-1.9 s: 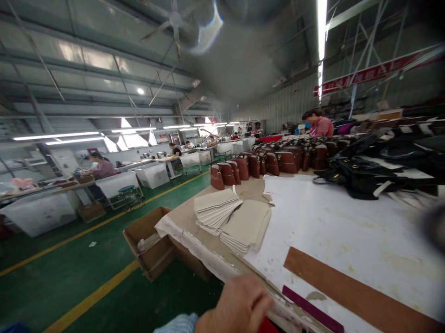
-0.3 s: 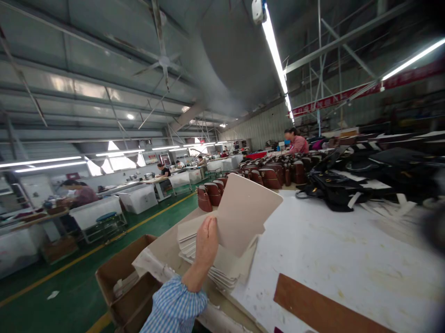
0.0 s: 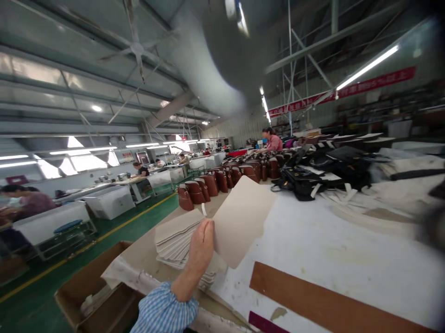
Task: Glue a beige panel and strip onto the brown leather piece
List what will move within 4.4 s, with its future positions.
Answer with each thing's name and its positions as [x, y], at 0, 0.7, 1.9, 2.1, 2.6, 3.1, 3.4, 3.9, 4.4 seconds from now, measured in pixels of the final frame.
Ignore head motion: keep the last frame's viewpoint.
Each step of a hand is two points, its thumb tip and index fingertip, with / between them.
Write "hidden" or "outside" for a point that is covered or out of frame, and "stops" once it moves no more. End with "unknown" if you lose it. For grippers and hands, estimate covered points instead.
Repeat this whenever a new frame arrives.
beige panel: [241, 219] [334, 298] [366, 328] [361, 321] [363, 323] [365, 324] [371, 324] [364, 326] [361, 330]
left hand: [211, 221]/[216, 229] [290, 297]/[298, 302] outside outside unknown

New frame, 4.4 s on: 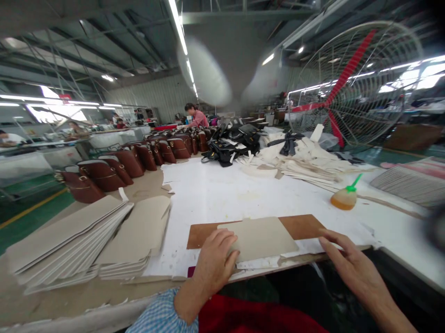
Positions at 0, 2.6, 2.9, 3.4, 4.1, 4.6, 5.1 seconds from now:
glue bottle with green nozzle: [344, 198] [341, 246] [338, 243] [328, 234] [322, 230] [318, 229] [313, 228]
left hand: [236, 251]/[239, 238] [253, 263]/[254, 245] stops
right hand: [320, 239]/[318, 233] [328, 246]/[336, 236] [324, 240]/[333, 233] [314, 229]/[324, 228] [307, 221]/[317, 223] [304, 221]/[312, 223] [297, 223]/[305, 225]

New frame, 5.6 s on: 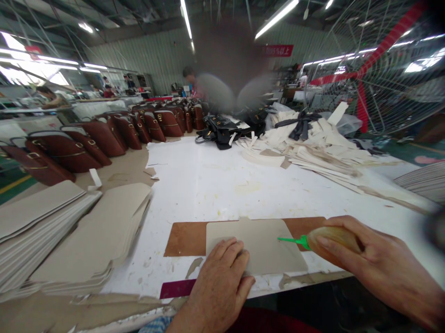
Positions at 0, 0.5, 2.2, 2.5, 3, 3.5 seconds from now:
glue bottle with green nozzle: [333, 243] [339, 247] hidden [278, 241] [264, 239] [257, 244]
left hand: [249, 279]/[251, 257] [249, 279]/[251, 257] [207, 260]/[214, 251] [209, 266]/[214, 259] [209, 266]/[214, 245] [208, 266]/[207, 232]

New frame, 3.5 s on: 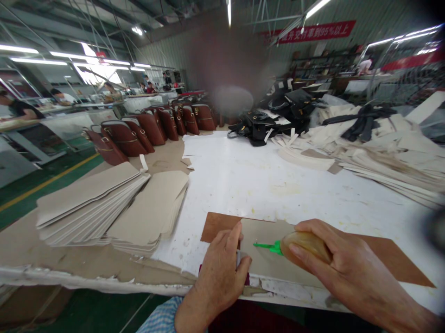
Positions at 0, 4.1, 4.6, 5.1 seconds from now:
glue bottle with green nozzle: [305, 249] hidden hidden outside
narrow cream strip: hidden [311, 153] [278, 285] [295, 275]
right hand: [288, 242]/[293, 242] [331, 151]/[330, 159] [333, 281]/[340, 303] [358, 275]/[351, 289]

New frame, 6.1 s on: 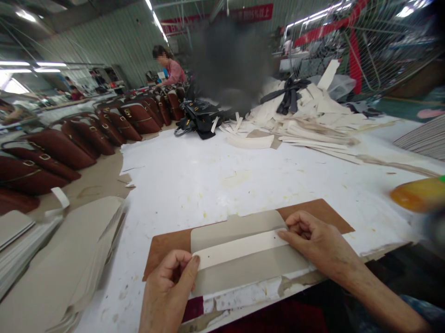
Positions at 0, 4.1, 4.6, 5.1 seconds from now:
left hand: [197, 254]/[191, 274] [198, 262]/[209, 258] [257, 320]/[232, 248] [241, 315]/[210, 260]

